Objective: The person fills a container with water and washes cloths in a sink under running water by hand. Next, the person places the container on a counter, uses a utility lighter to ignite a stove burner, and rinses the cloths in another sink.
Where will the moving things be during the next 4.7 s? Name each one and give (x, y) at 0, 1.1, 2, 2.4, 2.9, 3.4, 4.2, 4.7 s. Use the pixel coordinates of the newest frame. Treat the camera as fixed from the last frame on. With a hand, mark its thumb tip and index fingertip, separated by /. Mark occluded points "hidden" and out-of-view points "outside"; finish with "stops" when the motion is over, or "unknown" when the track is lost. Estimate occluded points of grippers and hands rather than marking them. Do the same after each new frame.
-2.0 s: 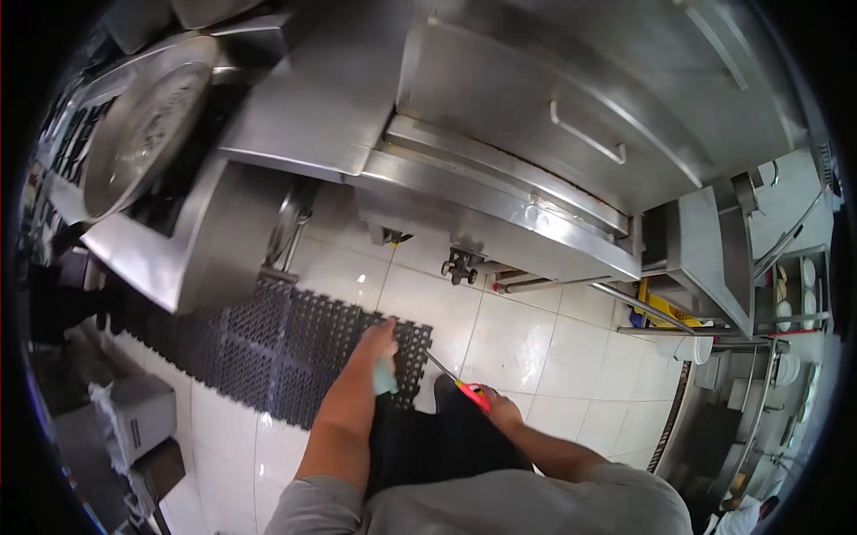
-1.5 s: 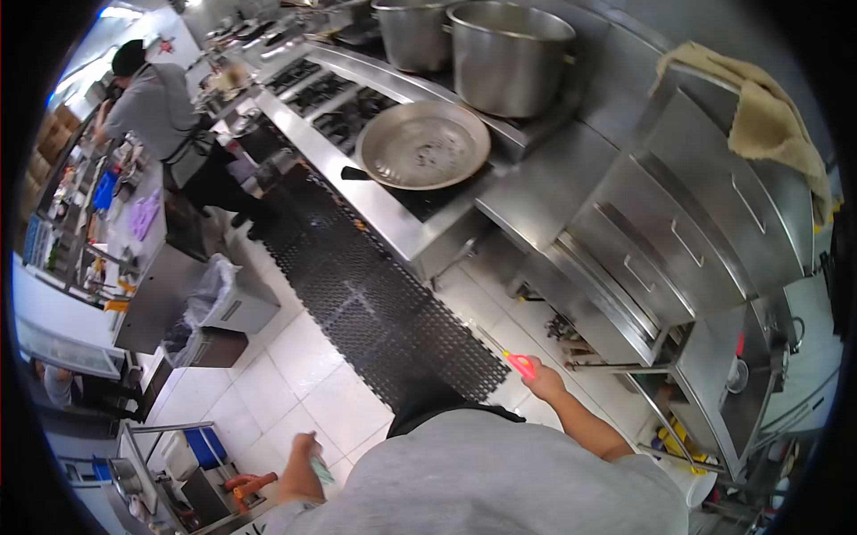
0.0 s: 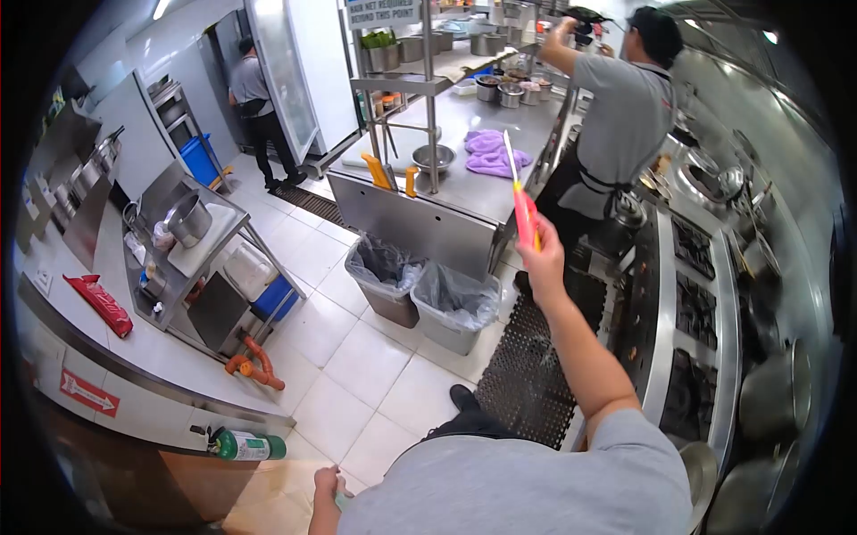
green and pink cloths: (343, 496) (420, 366) outside outside outside outside outside outside
left hand: (339, 473)/(335, 472) (421, 338)/(426, 341) (366, 500)/(366, 497) outside/(397, 533) (282, 518)/(283, 519) outside outside outside
right hand: (520, 243)/(533, 215) (457, 378)/(459, 380) outside outside outside outside outside outside

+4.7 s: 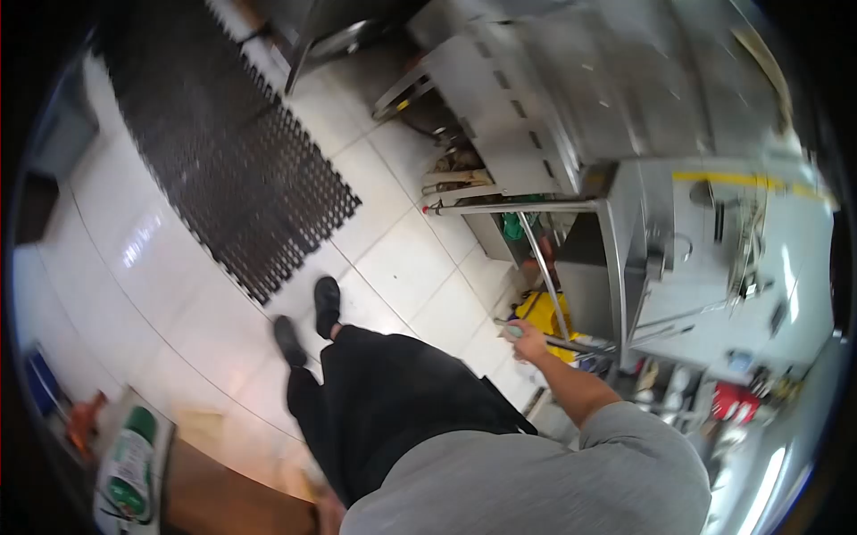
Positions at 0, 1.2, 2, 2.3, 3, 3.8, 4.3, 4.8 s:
green and pink cloths: (512, 332) (617, 368) (657, 283) (648, 253) (647, 254) (660, 251) (660, 253) (659, 259)
left hand: (287, 468)/(287, 468) (390, 366)/(383, 369) (649, 253)/(649, 248) (648, 273)/(648, 269) (663, 257)/(663, 254) (664, 254)/(659, 254) (668, 256)/(663, 249) (659, 250)/(660, 254)
right hand: (508, 338)/(510, 326) (613, 377)/(620, 361) (663, 274)/(662, 274) (648, 241)/(651, 234) (649, 252)/(652, 247) (666, 249)/(659, 243) (657, 252)/(655, 250) (661, 259)/(662, 256)

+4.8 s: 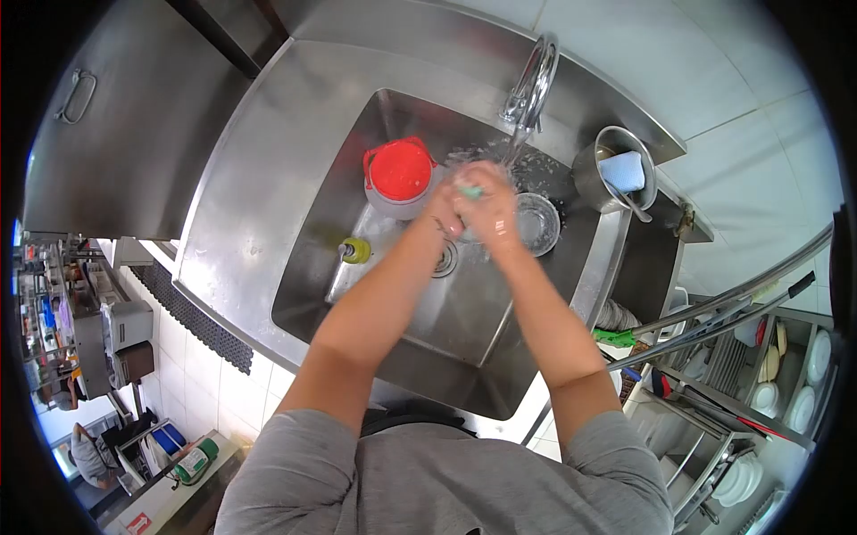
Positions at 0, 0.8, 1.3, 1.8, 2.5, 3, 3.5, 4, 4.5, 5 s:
green and pink cloths: (469, 190) (478, 194) (470, 188) (457, 193) (479, 193) (488, 178) (498, 190) (490, 170) (484, 173) (509, 191)
left hand: (466, 160)/(480, 165) (468, 179)/(479, 188) (459, 152)/(480, 151) (421, 165)/(435, 168) (473, 181)/(468, 174) (483, 153)/(487, 155) (478, 163)/(476, 165) (467, 163)/(457, 153) (507, 199)/(500, 179) (501, 199)/(509, 175)
right hand: (454, 189)/(463, 176) (483, 167)/(493, 169) (464, 169)/(477, 172) (481, 170)/(497, 173) (492, 173)/(489, 172) (516, 163)/(519, 163) (508, 176)/(519, 178) (520, 160)/(518, 152) (476, 172)/(480, 168) (545, 129)/(558, 125)

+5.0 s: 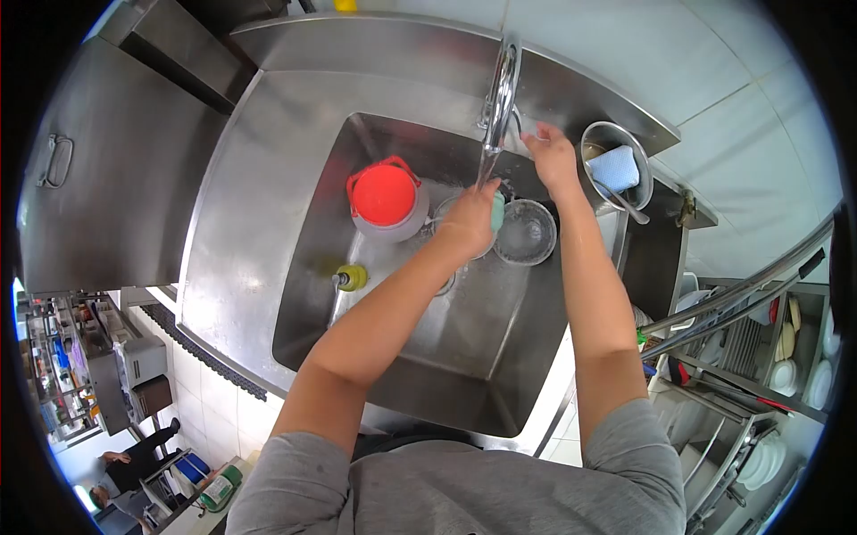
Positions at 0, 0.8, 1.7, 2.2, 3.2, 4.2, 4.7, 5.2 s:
green and pink cloths: (493, 209) (492, 188) (447, 268) (422, 358) (283, 451) (286, 449) (200, 478) (198, 455)
left hand: (485, 218)/(490, 191) (472, 193)/(497, 166) (444, 252)/(440, 239) (441, 403)/(442, 397) (319, 485)/(316, 475) outside outside (226, 516)/(230, 514)
right hand: (525, 136)/(539, 129) (532, 111)/(532, 100) (462, 246)/(452, 241) (376, 333)/(383, 334) (248, 430)/(268, 433) (284, 455)/(283, 446) (202, 481)/(200, 475) (203, 456)/(203, 449)

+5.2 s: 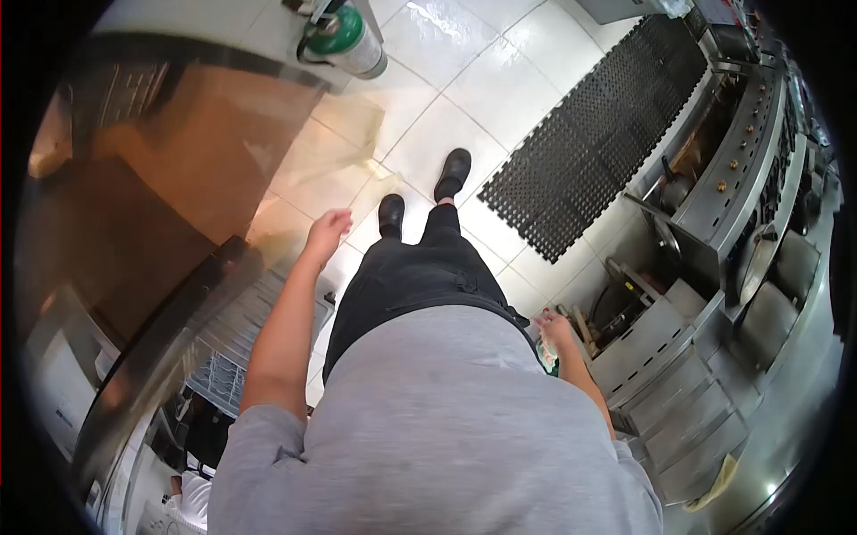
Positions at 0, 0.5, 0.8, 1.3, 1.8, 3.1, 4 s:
green and pink cloths: (548, 348) (641, 129) (630, 145) outside hidden hidden hidden
left hand: (348, 214)/(351, 215) (395, 67)/(393, 69) outside outside unknown
right hand: (536, 319)/(542, 324) (627, 96)/(634, 108) (616, 130)/(622, 141) outside unknown

